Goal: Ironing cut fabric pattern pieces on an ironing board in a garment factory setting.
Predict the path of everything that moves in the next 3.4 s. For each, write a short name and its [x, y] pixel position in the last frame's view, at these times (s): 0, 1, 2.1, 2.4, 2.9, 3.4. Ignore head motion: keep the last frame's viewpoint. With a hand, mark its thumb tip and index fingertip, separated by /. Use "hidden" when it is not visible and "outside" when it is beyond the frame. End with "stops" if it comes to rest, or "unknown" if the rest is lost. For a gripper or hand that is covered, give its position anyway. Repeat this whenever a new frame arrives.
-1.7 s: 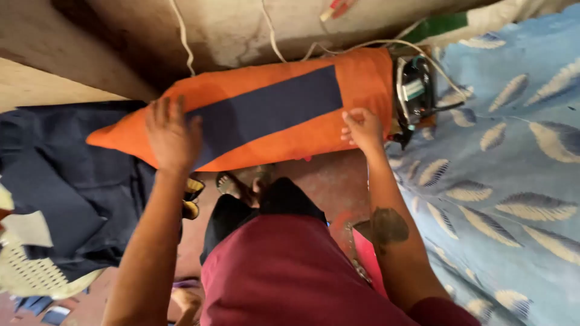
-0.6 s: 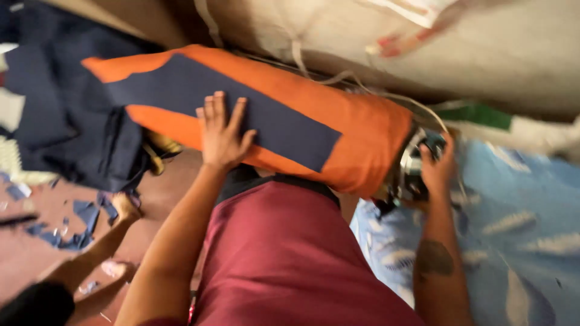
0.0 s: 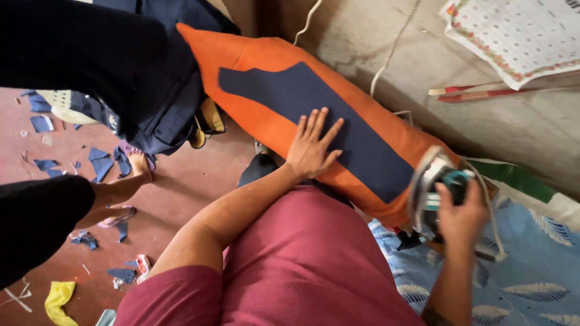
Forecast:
steel clothes iron with black and teal handle: [441, 197] [355, 134] [300, 84] [306, 99] [306, 100] [301, 82]
left hand: [341, 150]/[341, 120] [282, 104]/[272, 72] [295, 99]/[287, 68] [296, 106]/[287, 72] [298, 104]/[287, 70] [288, 99]/[288, 70]
right hand: [441, 186]/[467, 177] [359, 138]/[363, 142] [303, 75]/[315, 86] [316, 90]/[325, 86] [324, 88]/[327, 103] [317, 63]/[324, 72]

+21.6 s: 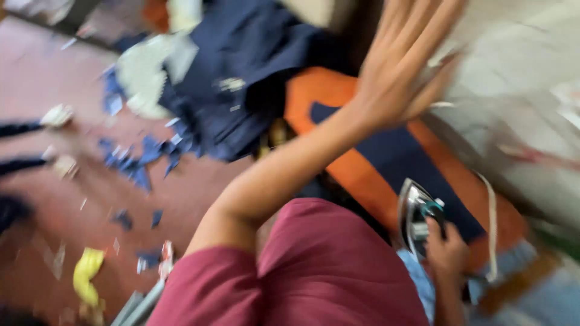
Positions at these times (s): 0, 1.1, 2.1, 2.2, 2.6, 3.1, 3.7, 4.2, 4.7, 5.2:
steel clothes iron with black and teal handle: [423, 220] [456, 216] [480, 246] [478, 241] [456, 197] [440, 165] [417, 146] [436, 220] [417, 198] [489, 256]
navy fabric piece with pale grey backing: [399, 163] [399, 163] [399, 163] [399, 163] [384, 156] [383, 154] [376, 162] [385, 154] [383, 149] [386, 158]
left hand: [457, 56]/[459, 3] [408, 178]/[423, 149] [367, 127]/[363, 115] [362, 125]/[354, 114] [332, 116]/[329, 110] [310, 111]/[306, 108] [319, 124]/[307, 132] [327, 126]/[316, 135] [323, 125]/[314, 136] [323, 128]/[321, 139]
right hand: [431, 220]/[434, 232] [453, 213]/[464, 217] [479, 247]/[487, 247] [470, 242]/[483, 256] [451, 198]/[461, 208] [429, 162]/[436, 167] [401, 139]/[412, 150] [420, 224]/[429, 228] [399, 202]/[408, 203] [504, 250]/[488, 258]

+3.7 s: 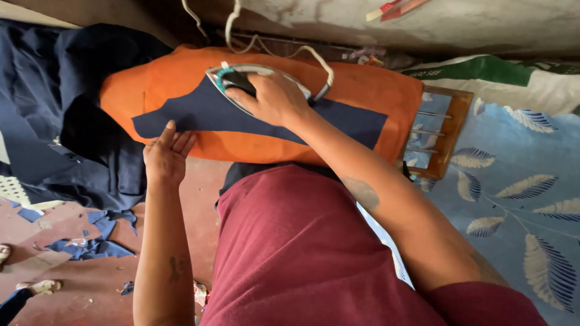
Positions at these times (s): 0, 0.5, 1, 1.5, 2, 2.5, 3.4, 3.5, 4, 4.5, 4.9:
steel clothes iron with black and teal handle: [254, 88] [327, 136] [292, 132] [396, 134] [386, 130] [392, 141] [318, 138] [310, 138] [265, 137] [220, 128] [254, 123]
navy fabric piece with pale grey backing: [254, 118] [255, 106] [251, 102] [254, 110] [109, 102] [219, 121] [236, 121] [236, 123] [229, 125] stops
left hand: [171, 123]/[169, 136] [180, 119]/[178, 133] [178, 120]/[180, 134] [173, 125]/[182, 135] [163, 171]/[143, 158] [303, 156]/[305, 129] [162, 151]/[173, 149] [157, 149]/[175, 146] [136, 153]/[150, 146] [80, 147]/[80, 133] [225, 115]/[209, 84]
right hand: [231, 93]/[256, 93] [314, 151]/[330, 146] [275, 149]/[291, 140] [400, 122]/[399, 134] [388, 119]/[389, 134] [393, 134]/[401, 151] [309, 136]/[331, 141] [300, 137]/[322, 139] [252, 141]/[274, 138] [202, 134]/[224, 134] [247, 121]/[257, 121]

